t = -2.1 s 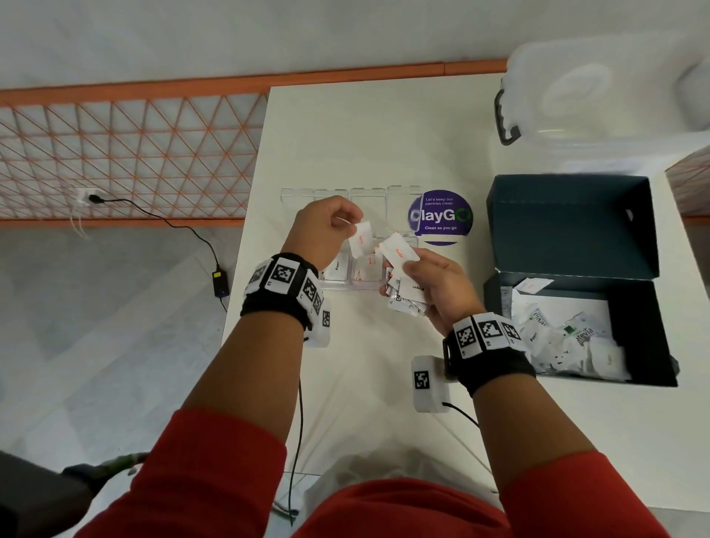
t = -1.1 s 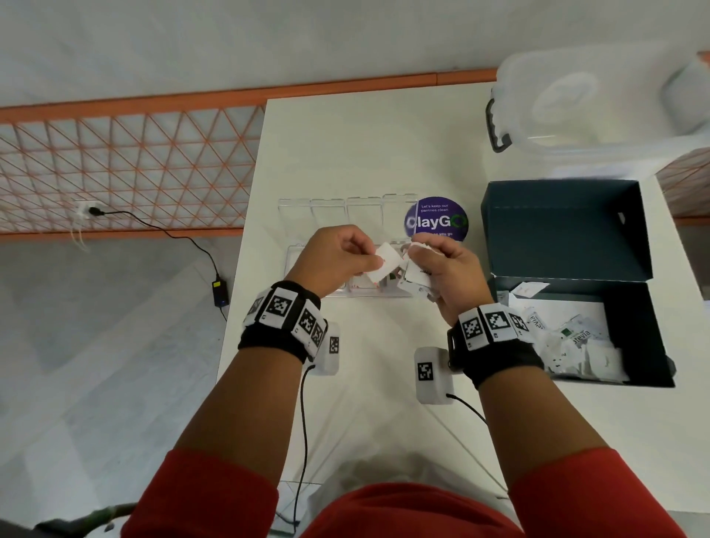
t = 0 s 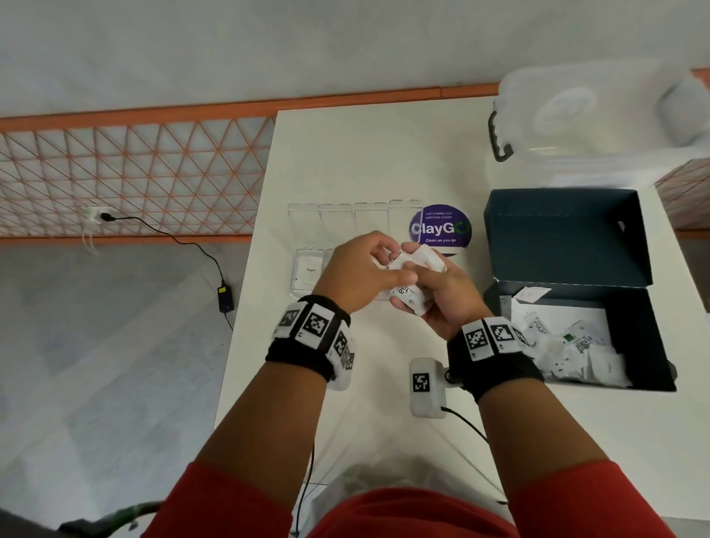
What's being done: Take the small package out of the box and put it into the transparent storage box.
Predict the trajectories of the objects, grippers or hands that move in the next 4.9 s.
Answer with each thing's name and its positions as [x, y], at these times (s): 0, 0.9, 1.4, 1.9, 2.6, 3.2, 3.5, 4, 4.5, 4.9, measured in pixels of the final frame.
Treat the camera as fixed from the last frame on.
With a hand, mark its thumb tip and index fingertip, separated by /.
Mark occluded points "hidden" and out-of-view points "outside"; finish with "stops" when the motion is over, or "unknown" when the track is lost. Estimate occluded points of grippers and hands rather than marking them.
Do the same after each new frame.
bunch of small white packets: [416, 281] [402, 286] [406, 289] [388, 300] [413, 300] [423, 283] [426, 283] [417, 280] [413, 284] [461, 274]
white packet with black print: [401, 263] [361, 252] [342, 272] hidden hidden hidden hidden hidden hidden hidden
white packet with orange print: hidden hidden hidden [393, 276] [387, 285] [370, 264] [376, 273] stops
white and green Stevia packet: hidden hidden hidden hidden hidden hidden hidden hidden [387, 268] [377, 247]
left hand: [412, 273]/[400, 254] [354, 239]/[358, 232] [327, 274]/[335, 268] [386, 267]/[386, 256] [376, 280]/[392, 264] [359, 264]/[377, 244] [372, 278]/[375, 265] [377, 260]/[378, 256] [386, 268]/[390, 253] [372, 241]/[376, 225]
right hand: [404, 265]/[399, 248] [397, 273]/[387, 256] [407, 275]/[388, 259] [375, 288]/[368, 278] [404, 268]/[394, 272] [420, 273]/[415, 256] [427, 275]/[416, 256] [415, 285]/[411, 253] [412, 267]/[407, 258] [463, 259]/[460, 246]

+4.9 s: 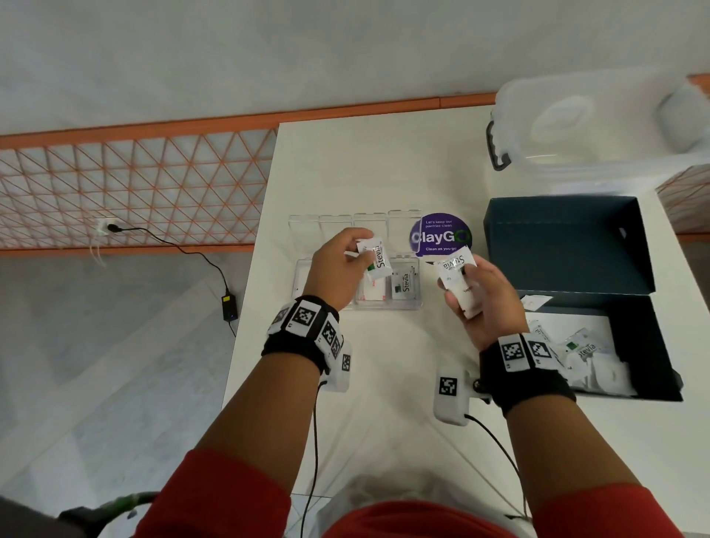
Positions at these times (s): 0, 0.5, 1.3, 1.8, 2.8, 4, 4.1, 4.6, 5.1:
bunch of small white packets: [460, 283] [454, 285] [427, 294] [416, 308] [422, 278] [404, 312] [407, 311] [408, 312] [408, 306]
white and green Stevia packet: [375, 257] [400, 278] hidden hidden hidden hidden hidden hidden hidden
white and green Stevia packet: [456, 266] [447, 272] [418, 266] [390, 265] hidden [398, 268] stops
white packet with black print: hidden hidden hidden hidden [401, 266] [307, 276] stops
left hand: [370, 251]/[374, 235] [400, 278]/[405, 269] [396, 262]/[403, 252] [386, 243]/[388, 234] [393, 271]/[387, 253] [309, 270]/[311, 264] [309, 275]/[317, 272] [313, 278]/[312, 275] [362, 282]/[367, 262]
right hand: [462, 268]/[459, 255] [456, 270]/[452, 259] [425, 277]/[422, 266] [421, 305]/[407, 286] [406, 286]/[417, 264] [396, 300]/[384, 284] [402, 302]/[386, 284] [402, 305]/[388, 285] [395, 292]/[395, 278]

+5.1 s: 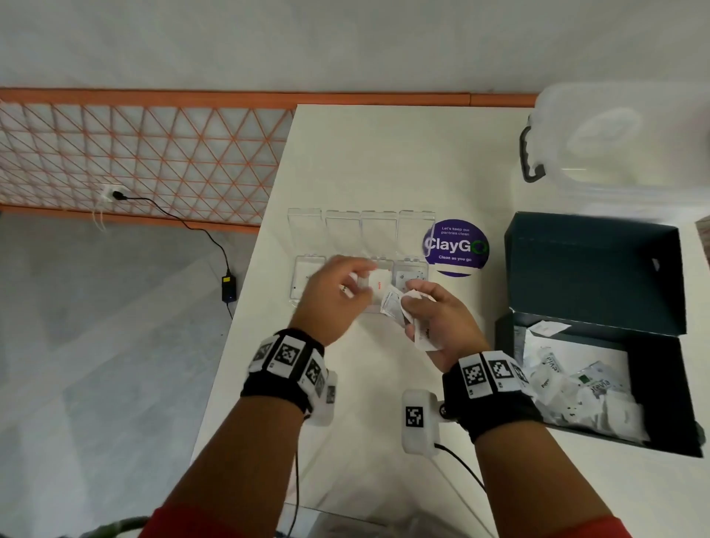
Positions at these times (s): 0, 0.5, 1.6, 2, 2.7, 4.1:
bunch of small white packets: [415, 319] [427, 333] [448, 325] hidden hidden hidden
white and green Stevia packet: [394, 304] [392, 285] hidden hidden [409, 288] [409, 288]
white packet with black print: hidden hidden [424, 298] [406, 291] [345, 271] hidden
white packet with black print: hidden hidden hidden [444, 328] [442, 323] [363, 288]
left hand: [369, 289]/[377, 268] [399, 282]/[391, 255] [420, 268]/[428, 270] [394, 304]/[403, 271] [330, 263]/[335, 260] [348, 274]/[347, 260]
right hand: [403, 302]/[405, 288] [414, 314]/[405, 298] [427, 292]/[430, 298] [419, 286]/[424, 279] [430, 288]/[425, 274] [367, 299]/[363, 304]

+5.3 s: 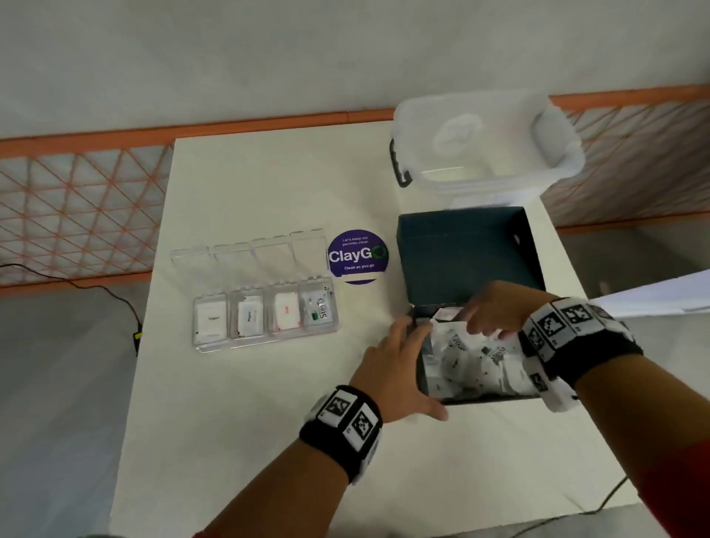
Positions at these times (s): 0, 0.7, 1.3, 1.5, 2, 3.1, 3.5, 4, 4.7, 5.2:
large bunch of white packets: [477, 364] [467, 372] [480, 366] [478, 368] [473, 360] [462, 378] [443, 374] [491, 349] [447, 346] [302, 341]
left hand: [447, 413]/[427, 324] [453, 411]/[424, 324] [451, 413]/[424, 325] [451, 411]/[425, 324] [452, 411]/[423, 325] [453, 410]/[424, 324] [454, 410]/[424, 324] [471, 397]/[427, 322] [414, 286]/[419, 284] [265, 290]/[296, 279]
right hand: [472, 329]/[461, 324] [451, 377]/[426, 350] [525, 371]/[498, 354] [503, 374]/[493, 368] [467, 335]/[478, 338] [442, 397]/[432, 377] [443, 395]/[443, 382] [480, 351]/[472, 343] [395, 305]/[386, 307] [284, 306]/[267, 304]

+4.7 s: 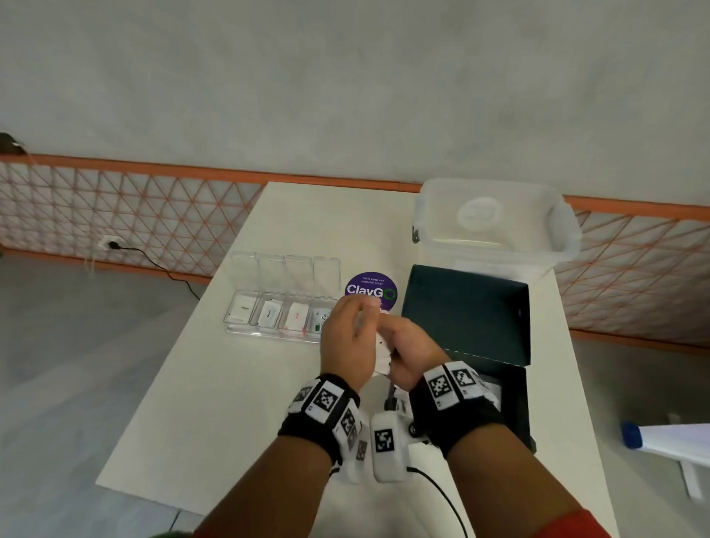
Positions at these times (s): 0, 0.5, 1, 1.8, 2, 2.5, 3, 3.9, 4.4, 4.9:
large bunch of white packets: [382, 349] [292, 315] [257, 303] [263, 310] [273, 291] [269, 269] [270, 273] [273, 288] [303, 304] [293, 309]
white packet with black print: hidden hidden hidden [234, 306] [247, 281] [239, 264] [242, 266] [251, 283] [256, 299] hidden
left hand: [372, 300]/[382, 304] [271, 277]/[295, 278] [250, 286]/[258, 270] [231, 302]/[238, 289] [243, 281]/[252, 271] [239, 262]/[236, 247] [228, 271]/[233, 273] [248, 271]/[235, 243] [250, 285]/[257, 276] [279, 282]/[278, 281]
right hand: [367, 321]/[358, 320] [284, 296]/[274, 293] [259, 293]/[270, 274] [255, 309]/[263, 281] [263, 288]/[269, 260] [260, 267]/[266, 238] [258, 268]/[261, 242] [252, 294]/[272, 267] [287, 301]/[307, 285] [277, 311]/[295, 290]

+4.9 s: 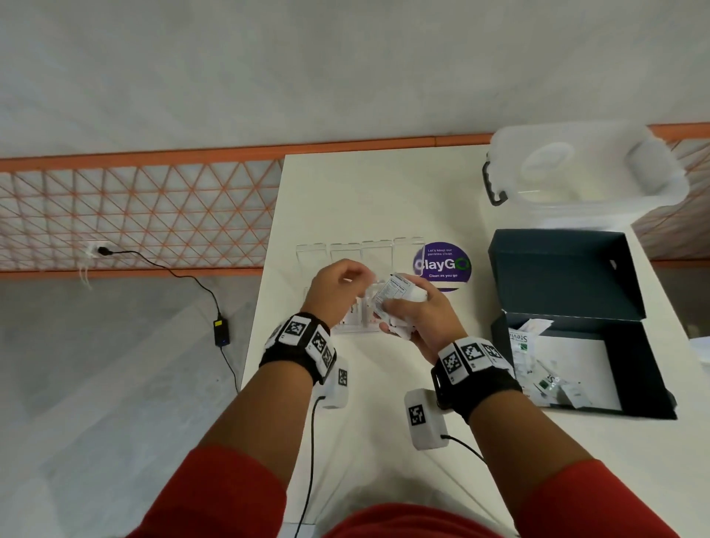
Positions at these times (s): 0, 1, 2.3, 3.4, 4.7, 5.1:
large bunch of white packets: [397, 303] [435, 311] [445, 313] [465, 313] [449, 316] [436, 317]
white and green Stevia packet: hidden hidden [429, 308] [417, 299] [415, 296] hidden
left hand: [372, 276]/[370, 274] [394, 280]/[384, 291] [434, 296]/[427, 290] [413, 301]/[414, 300] [409, 280]/[408, 277] [417, 290]/[410, 287]
right hand: [382, 309]/[391, 281] [432, 305]/[434, 290] [438, 305]/[438, 291] [458, 304]/[458, 291] [441, 307]/[441, 295] [421, 309]/[425, 293]

